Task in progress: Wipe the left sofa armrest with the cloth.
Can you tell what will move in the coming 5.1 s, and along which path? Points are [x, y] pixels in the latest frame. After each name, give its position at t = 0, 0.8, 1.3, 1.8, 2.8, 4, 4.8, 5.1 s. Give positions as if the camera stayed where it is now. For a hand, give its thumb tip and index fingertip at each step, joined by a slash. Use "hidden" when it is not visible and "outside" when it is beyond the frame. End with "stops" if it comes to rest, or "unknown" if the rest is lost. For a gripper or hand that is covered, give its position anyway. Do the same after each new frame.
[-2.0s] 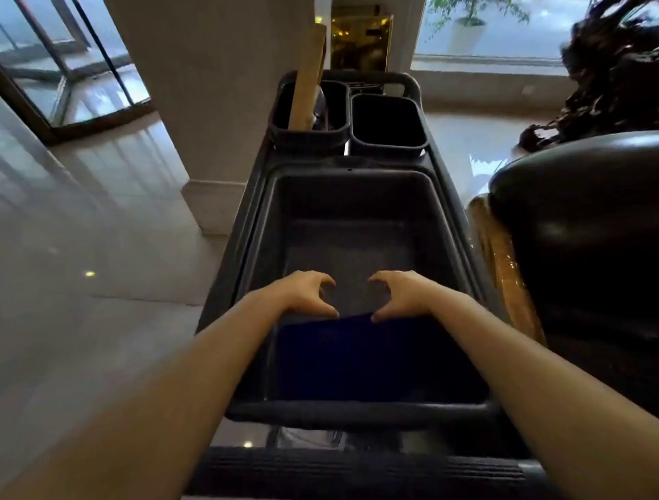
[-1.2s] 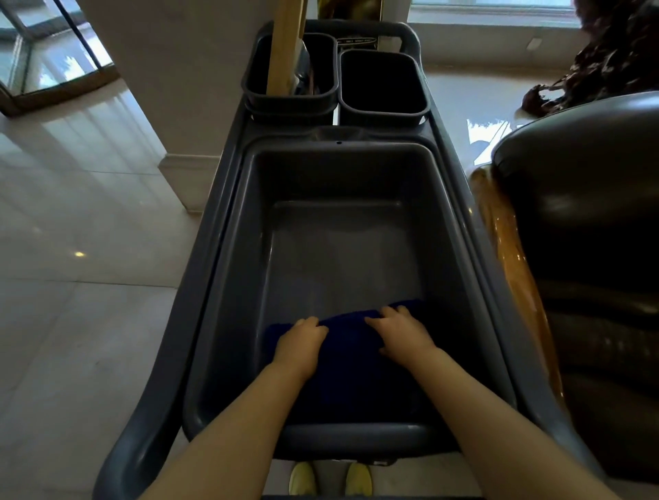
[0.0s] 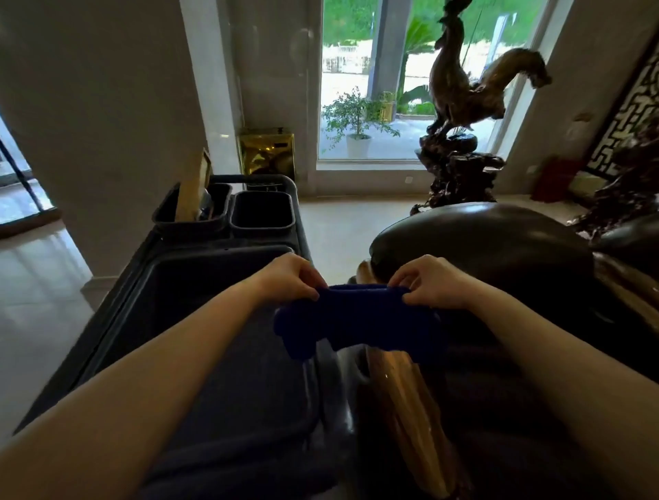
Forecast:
blue cloth: [358, 318] [436, 374] [414, 377] [413, 366] [389, 310] [408, 344] [407, 361] [412, 374]
left hand: [314, 297]/[325, 292] [403, 377]/[410, 373] [397, 374]/[394, 365] [401, 361]/[384, 349] [385, 319]/[383, 301] [397, 345]/[398, 335] [398, 364]/[394, 346] [403, 378]/[399, 360]
right hand: [402, 300]/[386, 291] [450, 372]/[440, 362] [421, 379]/[416, 373] [409, 353]/[424, 340] [386, 316]/[388, 300] [407, 343]/[402, 336] [408, 365]/[401, 350] [414, 375]/[405, 364]

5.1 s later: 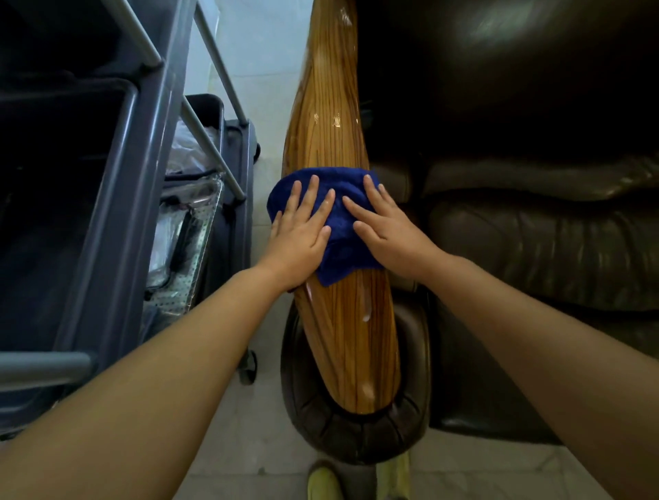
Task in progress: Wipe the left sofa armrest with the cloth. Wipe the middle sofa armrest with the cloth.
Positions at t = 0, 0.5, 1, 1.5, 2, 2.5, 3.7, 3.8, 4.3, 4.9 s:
blue cloth: [338, 219] [353, 285] [346, 281] [355, 323] [348, 301] [344, 284] hidden hidden hidden hidden
left hand: [329, 223]/[330, 185] [343, 286]/[350, 253] [336, 313]/[346, 273] [334, 338]/[349, 313] [338, 302]/[325, 265] [338, 306]/[321, 249] unknown
right hand: [351, 218]/[343, 194] [377, 280]/[370, 253] [386, 321]/[366, 284] [379, 326]/[372, 296] [355, 289]/[363, 253] [367, 299]/[359, 259] unknown

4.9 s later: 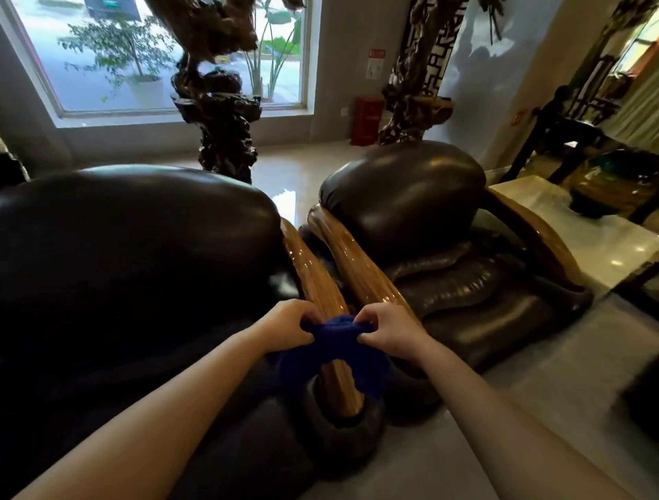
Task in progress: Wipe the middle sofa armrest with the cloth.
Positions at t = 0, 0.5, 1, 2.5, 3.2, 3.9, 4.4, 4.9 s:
blue cloth: [336, 344] [356, 343] [343, 332] [317, 280] [306, 266] [301, 257] [333, 246] [405, 264]
left hand: [311, 337]/[324, 327] [338, 346]/[345, 333] [331, 338]/[335, 327] [301, 266]/[286, 256] [310, 275]/[303, 256] [300, 262]/[301, 253] [324, 247]/[327, 237] [393, 268]/[397, 253]
right hand: [356, 336]/[349, 326] [367, 337]/[361, 328] [350, 332]/[346, 324] [320, 260]/[326, 244] [309, 268]/[308, 252] [305, 261]/[301, 251] [333, 240]/[329, 238] [407, 255]/[400, 251]

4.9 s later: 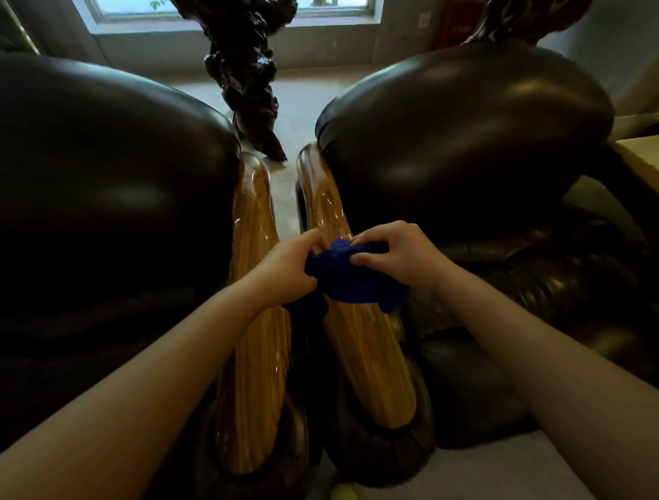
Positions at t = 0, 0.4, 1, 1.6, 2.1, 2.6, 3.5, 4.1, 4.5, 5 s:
blue cloth: [345, 276] [393, 344] [427, 373] [394, 357] [388, 344] [367, 321] [335, 212] [326, 192] [324, 186] [349, 196]
left hand: [319, 278]/[334, 252] [372, 349]/[383, 323] [407, 380]/[412, 353] [371, 358]/[382, 339] [360, 320]/[344, 297] [345, 298]/[328, 277] [324, 205]/[311, 181] [321, 201]/[320, 179] [320, 194]/[317, 173] [329, 190]/[331, 181]
right hand: [352, 259]/[346, 248] [403, 332]/[395, 321] [435, 354]/[423, 342] [400, 340]/[400, 335] [402, 323]/[404, 302] [373, 294]/[382, 269] [345, 203]/[349, 182] [334, 200]/[328, 181] [332, 192]/[328, 172] [351, 185]/[344, 180]

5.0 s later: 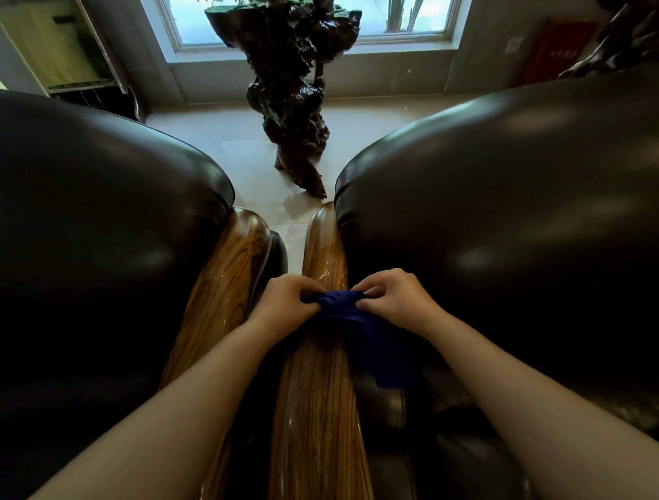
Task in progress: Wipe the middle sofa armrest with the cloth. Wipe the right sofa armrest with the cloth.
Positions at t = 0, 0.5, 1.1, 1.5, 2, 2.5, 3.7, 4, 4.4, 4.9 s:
blue cloth: [350, 320] [470, 470] hidden hidden hidden outside outside outside outside outside
left hand: [320, 304]/[327, 286] [391, 390]/[405, 348] unknown
right hand: [356, 303]/[347, 291] [516, 402]/[521, 396] unknown

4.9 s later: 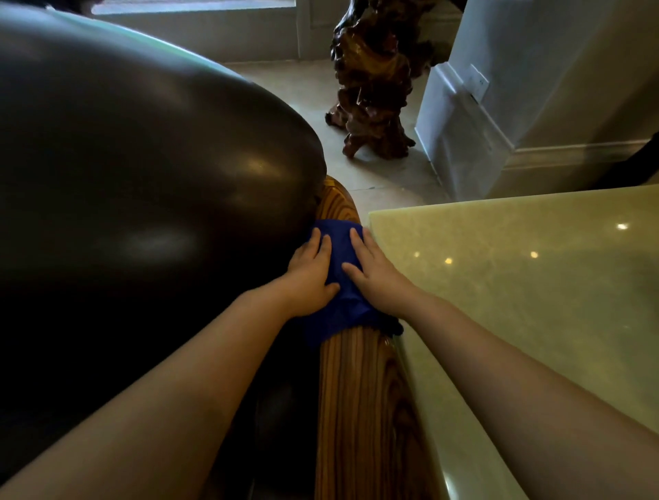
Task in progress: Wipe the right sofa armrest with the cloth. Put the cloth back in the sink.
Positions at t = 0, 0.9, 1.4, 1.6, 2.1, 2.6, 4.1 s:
blue cloth: [343, 280] [338, 391] hidden hidden hidden hidden hidden
left hand: [340, 282]/[325, 229] [289, 376]/[321, 345] unknown
right hand: [340, 262]/[352, 227] [403, 324]/[376, 308] unknown

